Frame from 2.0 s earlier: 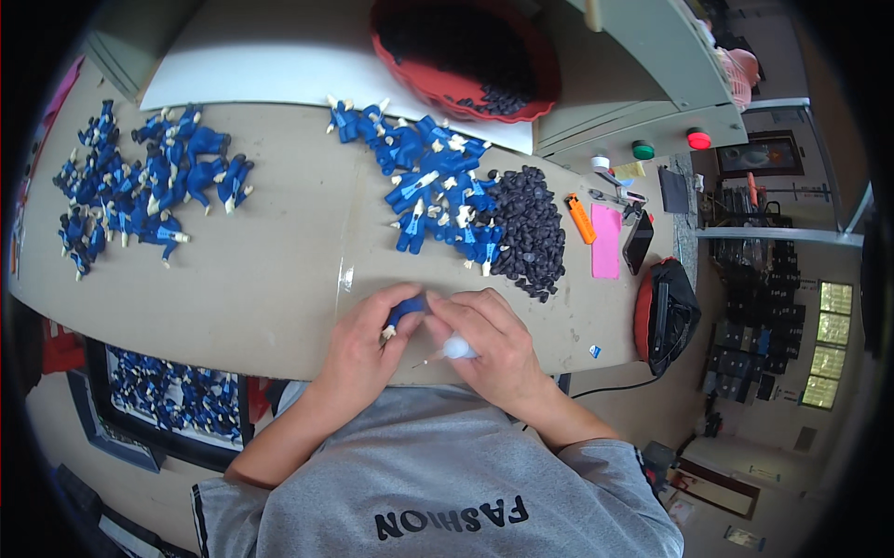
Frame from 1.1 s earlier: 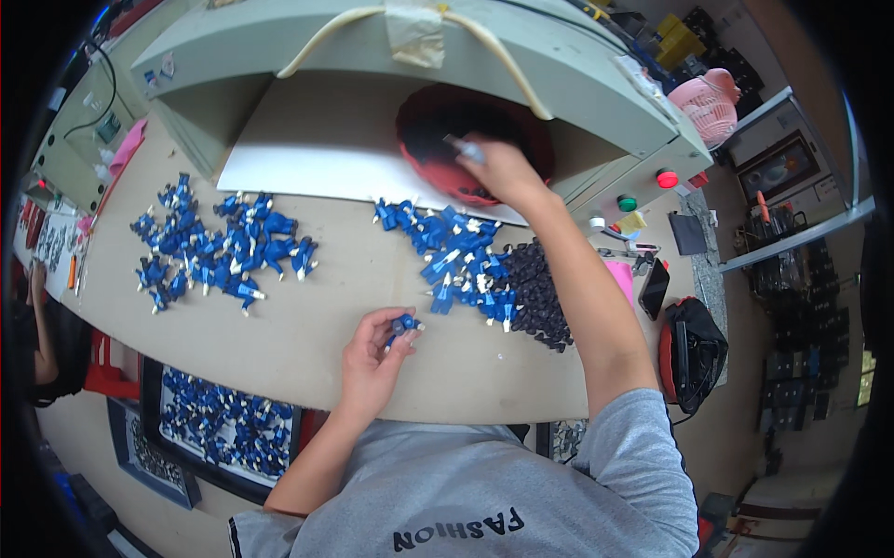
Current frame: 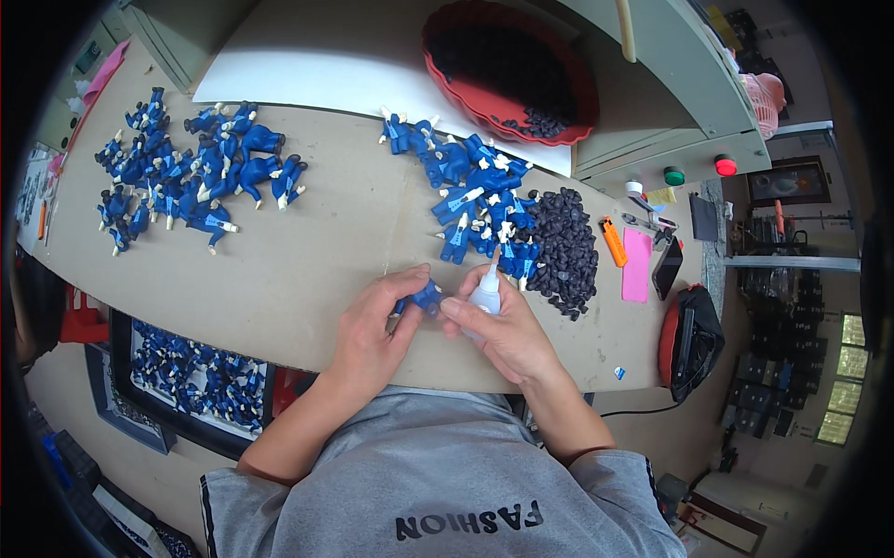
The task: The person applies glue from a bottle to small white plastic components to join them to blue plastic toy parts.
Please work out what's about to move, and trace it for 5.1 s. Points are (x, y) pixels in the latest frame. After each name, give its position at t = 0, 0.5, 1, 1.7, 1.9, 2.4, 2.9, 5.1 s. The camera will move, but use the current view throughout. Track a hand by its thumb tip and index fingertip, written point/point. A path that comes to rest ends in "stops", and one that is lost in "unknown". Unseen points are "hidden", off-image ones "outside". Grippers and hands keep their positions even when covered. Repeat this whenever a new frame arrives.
small white glue bottle: (486, 294) (478, 311) (472, 311) (456, 316) (449, 312) (461, 302) (466, 298) (474, 294)
pile of blue toy figures with dark shoes: (193, 167) (193, 167) (193, 167) (184, 169) (172, 179) (147, 215) (130, 205) (124, 174)
small dark toy shoe: (437, 308) (435, 277) (435, 276) hidden hidden hidden hidden hidden
left hand: (413, 303)/(418, 278) (424, 298)/(419, 268) (421, 298)/(420, 269) (304, 179)/(282, 147) (279, 193)/(253, 166) (214, 252)/(185, 236) (152, 327)/(128, 320) (109, 195)/(84, 184)
right hand: (450, 302)/(461, 290) (447, 299)/(451, 269) (443, 301)/(446, 274) (416, 325)/(419, 288) (412, 324)/(414, 287) (425, 310)/(427, 277) (428, 306)/(432, 274) (440, 298)/(442, 272)

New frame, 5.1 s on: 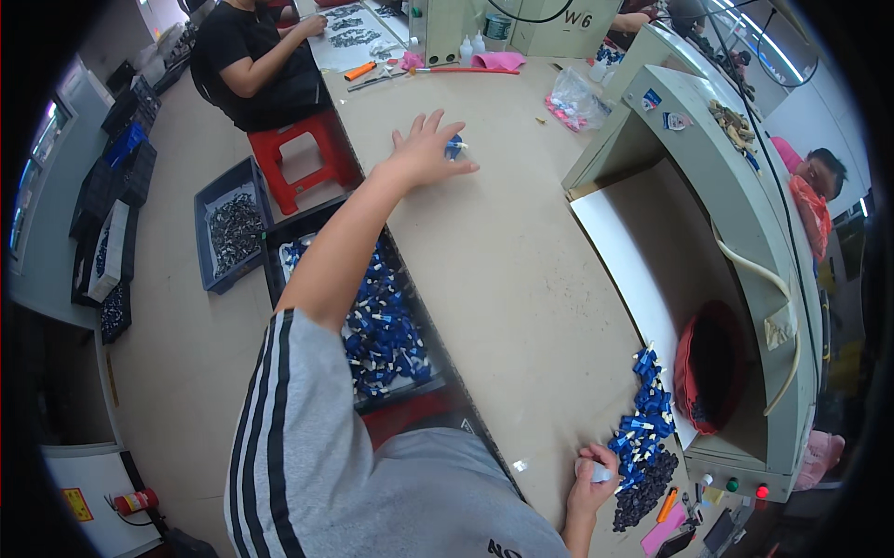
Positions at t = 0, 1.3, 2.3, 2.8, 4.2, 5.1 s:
small white glue bottle: (599, 473) (613, 519) (618, 518) (616, 521) (607, 522) (610, 480)
pile of blue toy figures: (643, 418) (638, 422) (637, 388) (623, 356) (612, 355) (612, 355)
left hand: (470, 166)/(457, 127) (626, 419)/(663, 377) (631, 460)/(662, 457) (614, 436)/(644, 423) (696, 388)/(713, 360) (639, 372)/(655, 353)
right hand: (584, 461)/(592, 448) (609, 500)/(625, 496) (617, 498)/(629, 500) (614, 500)/(627, 503) (597, 505)/(615, 502) (600, 481)/(615, 473)

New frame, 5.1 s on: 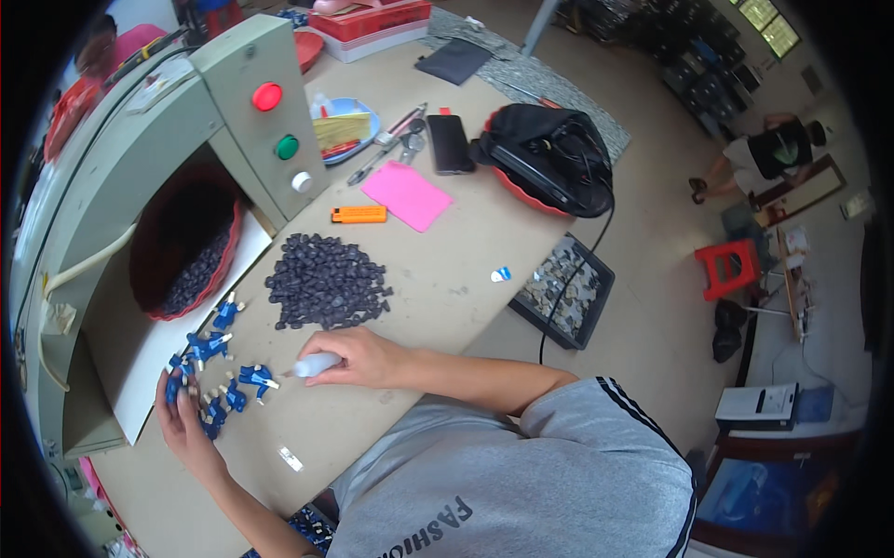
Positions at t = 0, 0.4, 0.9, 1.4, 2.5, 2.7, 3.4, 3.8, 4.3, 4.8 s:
small white glue bottle: (317, 364) (302, 351) (309, 388) (306, 395) (308, 391) (309, 391) (310, 380) (311, 381) (312, 384) (410, 291)
blue toy figure: hidden (269, 404) (272, 400) (273, 400) (275, 400) (275, 400) (272, 399) (271, 400) (271, 400) (299, 412)
left hand: (192, 390)/(175, 368) (273, 409)/(256, 393) (282, 406)/(262, 392) stops
right hand: (317, 383)/(306, 362) (299, 363)/(298, 342) (312, 415)/(296, 374) (312, 424)/(291, 384) (315, 421)/(293, 381) (314, 421)/(293, 381) (312, 411)/(297, 372) (311, 410)/(297, 372) (314, 410)/(300, 373) (382, 307)/(387, 294)

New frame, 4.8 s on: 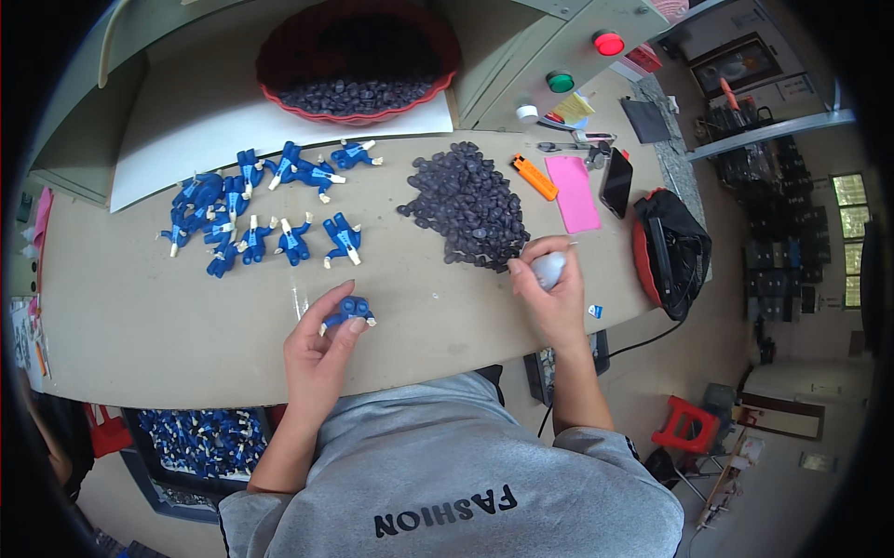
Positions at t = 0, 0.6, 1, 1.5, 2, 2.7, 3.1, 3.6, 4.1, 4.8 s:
small white glue bottle: (548, 269) (490, 285) (424, 332) (423, 347) (430, 332) (431, 339) (426, 318) (359, 76) (424, 146) (391, 289)
blue toy figure: (351, 310) (364, 305) (363, 310) (368, 316) (367, 315) (369, 318) (354, 310) (329, 289) (335, 293) (333, 299)
small dark toy shoe: hidden (445, 269) (371, 305) (379, 308) (383, 305) (372, 303) (365, 302) (328, 283) (333, 288) hidden
small dark toy shoe: hidden hidden hidden hidden hidden hidden hidden hidden (367, 151) (347, 313)
left hand: (355, 319)/(346, 283) (365, 319)/(354, 283) (372, 323)/(358, 292) (374, 325)/(363, 297) (377, 322)/(361, 297) (383, 328)/(366, 302) (368, 318)/(355, 291) (334, 300)/(323, 273) (334, 306)/(322, 278) (332, 313)/(311, 296)
right hand: (511, 264)/(524, 256) (448, 283)/(449, 269) (385, 319)/(379, 301) (394, 321)/(381, 304) (392, 319)/(385, 300) (404, 327)/(380, 294) (398, 308)/(369, 280) (348, 94)/(352, 75) (375, 149)/(363, 135) (358, 306)/(356, 300)

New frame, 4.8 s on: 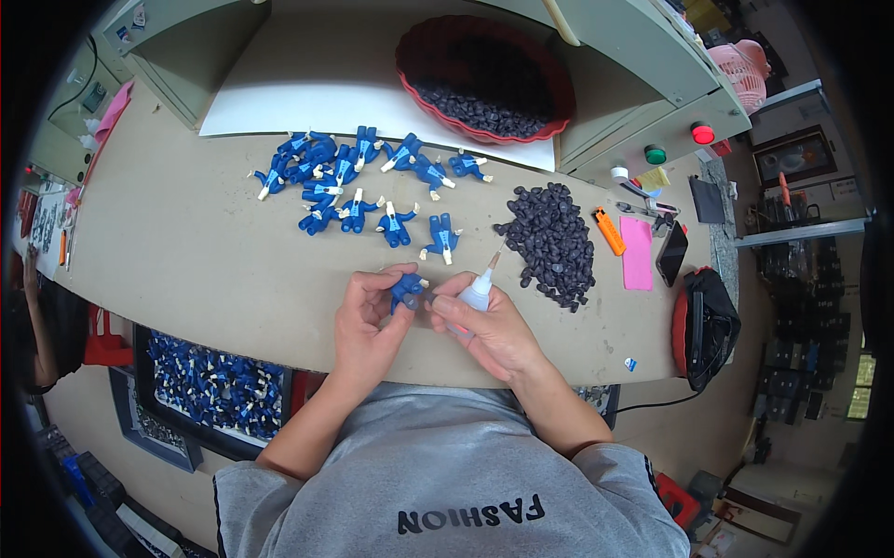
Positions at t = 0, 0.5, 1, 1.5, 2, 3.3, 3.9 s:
small white glue bottle: (476, 293) (478, 293) (481, 297) (486, 298) (492, 304) (479, 301) (539, 296)
blue toy figure: (408, 289) (413, 294) (424, 302) (428, 302) (427, 290) (188, 261) (188, 261)
blue toy figure: (271, 180) (271, 180) (271, 180) (271, 180) (271, 180) (263, 189) (421, 294)
small dark toy shoe: (429, 304) (428, 305) (439, 315) (446, 318) hidden hidden hidden
left hand: (410, 301)/(396, 279) (412, 305)/(400, 285) (419, 311)/(412, 294) (423, 313)/(419, 292) (431, 317)/(430, 290) (278, 199)/(264, 177) (421, 315)/(427, 277)
right hand: (443, 301)/(439, 295) (442, 301)/(441, 297) (449, 307)/(445, 300) (453, 308)/(444, 298) (464, 314)/(453, 309) (477, 306)/(466, 299) (558, 302)/(530, 285)

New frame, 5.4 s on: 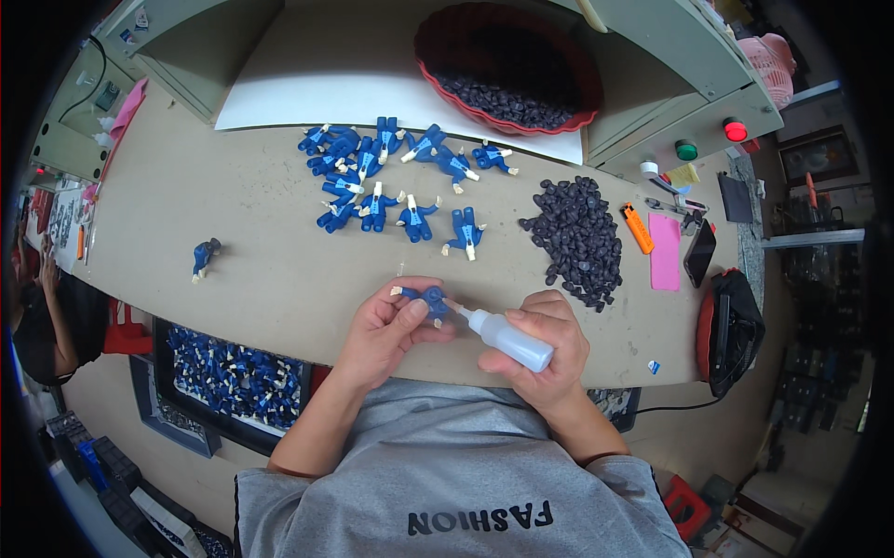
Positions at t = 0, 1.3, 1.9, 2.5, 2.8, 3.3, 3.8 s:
small white glue bottle: hidden (519, 336) (582, 271) (531, 238) (523, 271) (492, 301) (500, 327)
small dark toy shoe: hidden hidden hidden hidden (484, 259) (446, 277) (453, 288)
left hand: (417, 300)/(435, 282) (415, 301)/(417, 274) (413, 301)/(421, 270) (419, 300)/(424, 270) (420, 299)/(427, 271) (419, 300)/(428, 273) (445, 312)/(441, 279)

